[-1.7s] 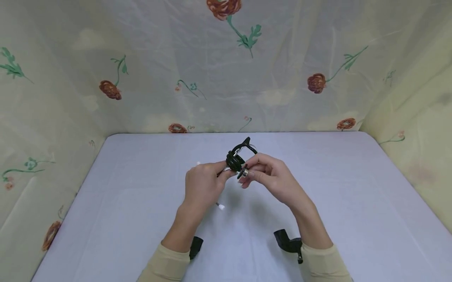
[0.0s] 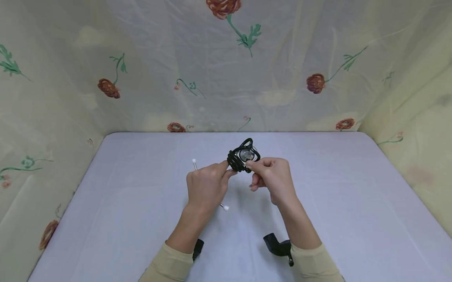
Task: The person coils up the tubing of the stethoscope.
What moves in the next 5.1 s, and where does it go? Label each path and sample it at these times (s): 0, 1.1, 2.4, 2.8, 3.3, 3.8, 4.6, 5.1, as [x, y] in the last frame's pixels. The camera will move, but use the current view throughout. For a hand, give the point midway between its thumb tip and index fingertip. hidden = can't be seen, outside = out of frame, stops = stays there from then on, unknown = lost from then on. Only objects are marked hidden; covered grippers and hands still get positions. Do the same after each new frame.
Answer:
right hand: [256, 166] [257, 153] [261, 154] [258, 154] [260, 156] [260, 156] [263, 155] [263, 153]

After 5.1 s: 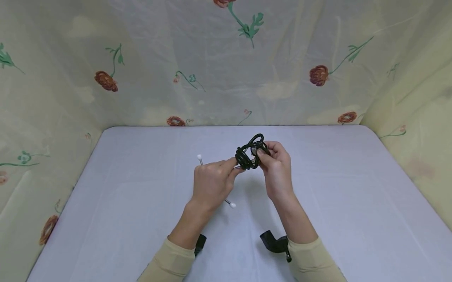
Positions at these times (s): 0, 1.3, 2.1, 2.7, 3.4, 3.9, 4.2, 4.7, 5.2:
right hand: [265, 148] [261, 151] [259, 151] [259, 151] [260, 152] [258, 153] [255, 153] [256, 151] [260, 151]

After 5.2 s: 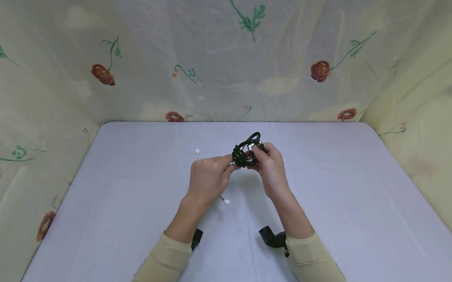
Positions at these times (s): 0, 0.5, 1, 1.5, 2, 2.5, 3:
black and silver stethoscope: [239, 156] [238, 155] [238, 155] [236, 155] [233, 159] [233, 168] [228, 175]
left hand: [246, 163] [243, 163] [244, 163] [243, 163] [237, 169] [235, 176] [230, 180]
right hand: [260, 148] [258, 147] [257, 149] [257, 149] [261, 149] [259, 165] [254, 173]

